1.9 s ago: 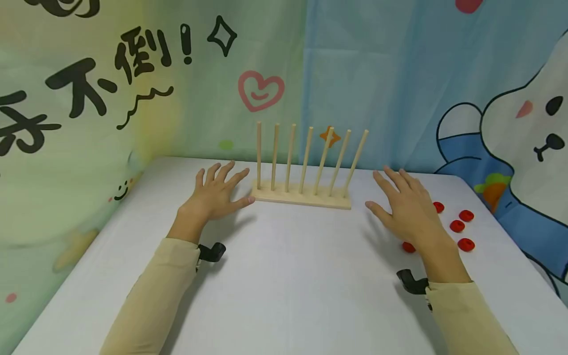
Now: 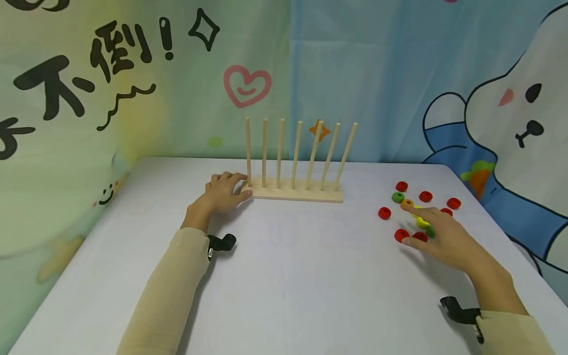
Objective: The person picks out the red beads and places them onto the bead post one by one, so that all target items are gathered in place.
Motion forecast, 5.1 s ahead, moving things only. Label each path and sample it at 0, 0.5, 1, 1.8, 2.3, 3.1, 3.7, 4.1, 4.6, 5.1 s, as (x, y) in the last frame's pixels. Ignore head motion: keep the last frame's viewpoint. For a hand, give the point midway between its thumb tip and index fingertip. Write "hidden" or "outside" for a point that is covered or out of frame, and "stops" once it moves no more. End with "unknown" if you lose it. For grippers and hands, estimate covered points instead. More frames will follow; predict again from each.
red bead: (421, 238) (421, 238) (421, 238) (419, 244) (414, 240) (377, 219) (347, 203) (333, 196) (315, 183) (290, 167)
right hand: (407, 224) (413, 235) (417, 240) (416, 245) (409, 241) (374, 222) (344, 205) (333, 198) (316, 186) (292, 171)

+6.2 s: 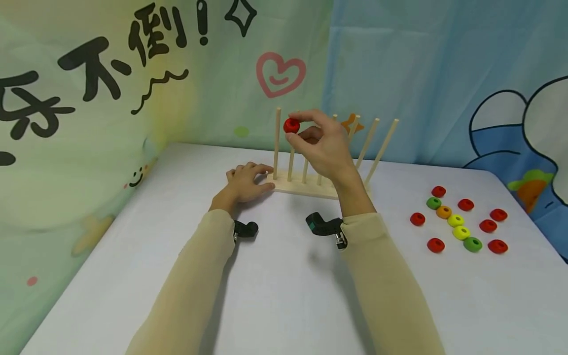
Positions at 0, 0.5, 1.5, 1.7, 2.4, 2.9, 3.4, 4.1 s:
red bead: (291, 126) (284, 112) (275, 176) stops
right hand: (295, 130) (288, 115) (283, 110) (288, 114) (312, 150) (335, 174) (350, 186) (381, 201)

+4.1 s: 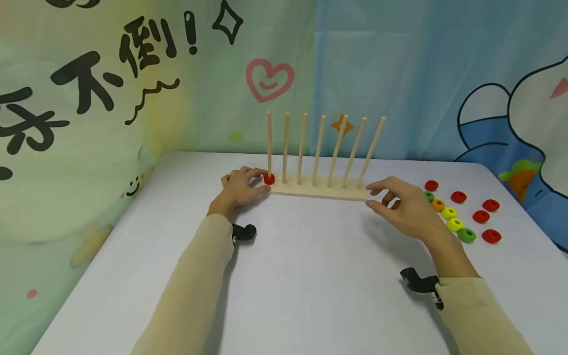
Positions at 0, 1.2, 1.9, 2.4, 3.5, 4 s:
red bead: (429, 238) (429, 238) (429, 238) (429, 238) (426, 218) (407, 209)
right hand: (372, 197) (414, 218) (425, 228) (424, 234) (419, 218) (403, 211)

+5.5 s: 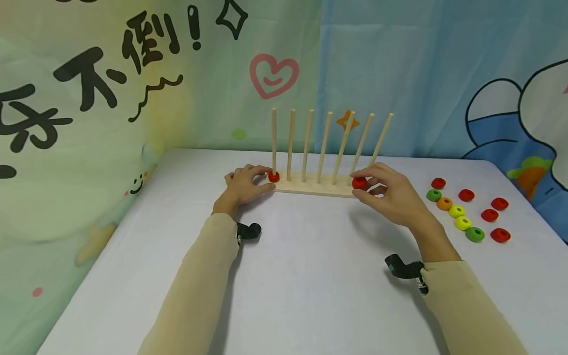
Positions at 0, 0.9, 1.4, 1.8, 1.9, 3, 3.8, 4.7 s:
red bead: (359, 183) (336, 171) (316, 159) (307, 147) (305, 144) (279, 111) (277, 106) (274, 172)
right hand: (357, 186) (333, 174) (315, 162) (305, 150) (303, 148) (279, 114) (275, 108) (279, 120)

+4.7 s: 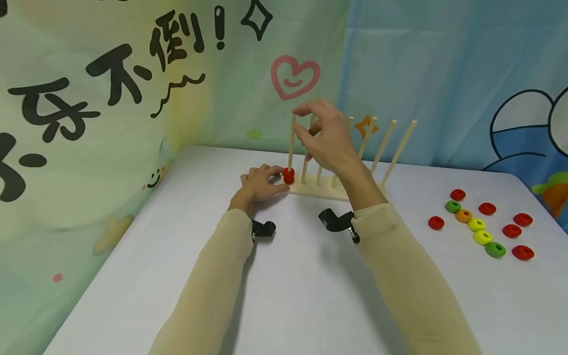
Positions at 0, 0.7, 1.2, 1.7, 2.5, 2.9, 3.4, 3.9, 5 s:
right hand: (301, 122) (347, 156) (372, 182) (396, 188) (427, 186) (434, 193) (448, 205) (449, 215) (440, 227)

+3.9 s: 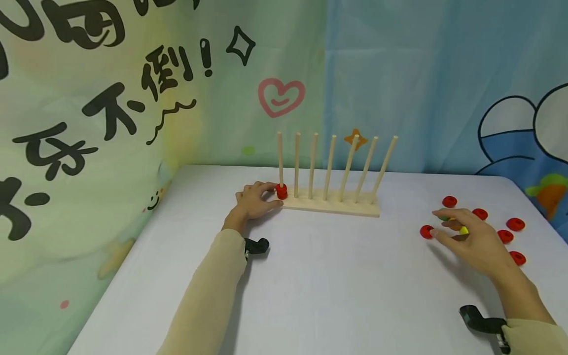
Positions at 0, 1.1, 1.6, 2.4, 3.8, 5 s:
red bead: (427, 232) (427, 232) (424, 233) (416, 221) (379, 198) (337, 178)
right hand: (436, 222) (429, 233) (423, 233) (412, 221) (377, 199) (338, 180)

